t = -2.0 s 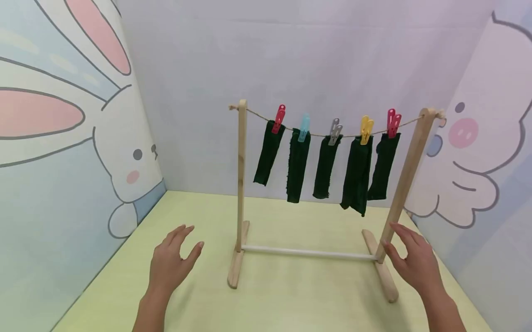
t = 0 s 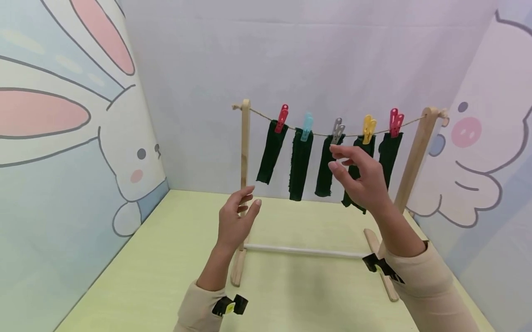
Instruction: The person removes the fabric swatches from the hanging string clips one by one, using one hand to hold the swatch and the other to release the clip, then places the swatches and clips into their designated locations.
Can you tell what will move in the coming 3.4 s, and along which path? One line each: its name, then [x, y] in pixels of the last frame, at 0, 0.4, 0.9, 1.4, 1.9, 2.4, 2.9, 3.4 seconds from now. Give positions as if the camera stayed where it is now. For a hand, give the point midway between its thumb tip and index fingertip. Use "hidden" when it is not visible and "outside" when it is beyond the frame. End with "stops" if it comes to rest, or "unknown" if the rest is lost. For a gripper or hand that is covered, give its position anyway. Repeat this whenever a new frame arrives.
left hand: [256, 197] [261, 188] [263, 179] [266, 180] [264, 176] [265, 182] stops
right hand: [333, 158] [323, 140] [315, 116] [304, 107] [291, 105] [285, 113] [289, 113] [293, 105]

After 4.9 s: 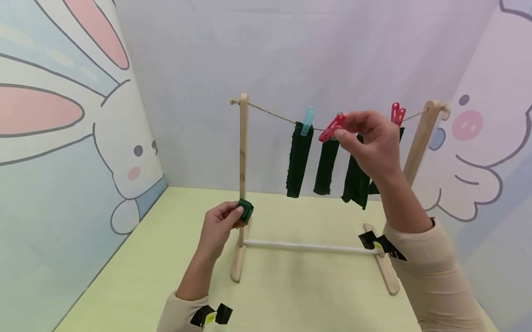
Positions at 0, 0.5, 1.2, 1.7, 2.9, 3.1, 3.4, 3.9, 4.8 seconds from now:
dark green fabric swatch: [246, 210] [238, 214] [228, 216] [218, 218] [200, 219] [194, 223] [188, 232] [188, 237] [179, 248]
red clothespin: [332, 128] [343, 164] [348, 201] [355, 223] [359, 254] [359, 256] [357, 256] [355, 258] [355, 260]
left hand: [242, 210] [231, 215] [216, 222] [204, 223] [178, 231] [172, 240] [163, 255] [159, 271] [147, 270]
right hand: [343, 122] [353, 161] [354, 197] [359, 221] [366, 263] [366, 265] [367, 267] [367, 272] [374, 265]

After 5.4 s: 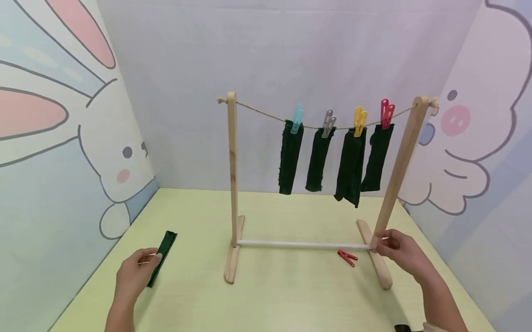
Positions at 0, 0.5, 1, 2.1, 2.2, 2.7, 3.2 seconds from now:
left hand: [153, 256] [171, 239] [192, 226] [239, 213] [243, 211] [262, 199] [270, 183]
right hand: [378, 245] [368, 227] [357, 209] [338, 175] [336, 170] [322, 150] [312, 124]

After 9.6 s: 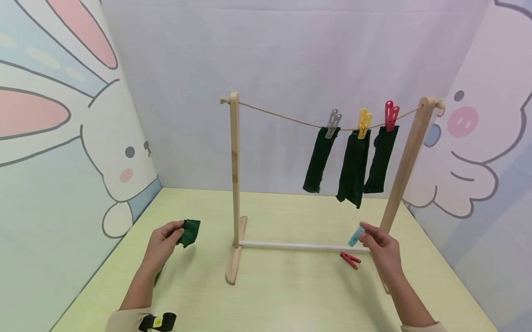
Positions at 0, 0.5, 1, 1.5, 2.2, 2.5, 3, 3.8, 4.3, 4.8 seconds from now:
dark green fabric swatch: [190, 231] [189, 225] [189, 230] [179, 243] [179, 255] [178, 258] [177, 261] [176, 266] stops
light blue clothespin: [357, 236] [361, 245] [362, 254] [363, 263] [369, 270] [369, 270] [365, 272] stops
left hand: [180, 228] [177, 220] [176, 228] [162, 247] [156, 270] [155, 277] [155, 285] [153, 275] [171, 253] [191, 239]
right hand: [365, 231] [371, 245] [373, 256] [376, 265] [382, 275] [382, 276] [381, 283] [386, 275] [382, 258] [376, 240]

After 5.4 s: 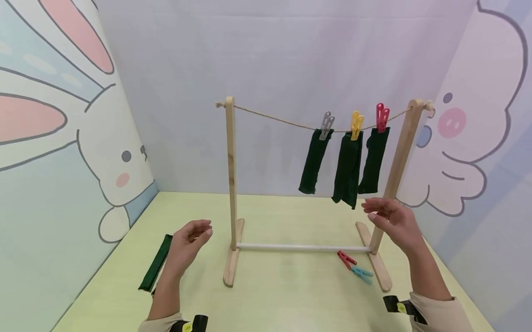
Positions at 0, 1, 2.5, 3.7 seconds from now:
left hand: [208, 230] [243, 211] [300, 186] [306, 180]
right hand: [371, 212] [359, 158] [334, 115] [338, 118]

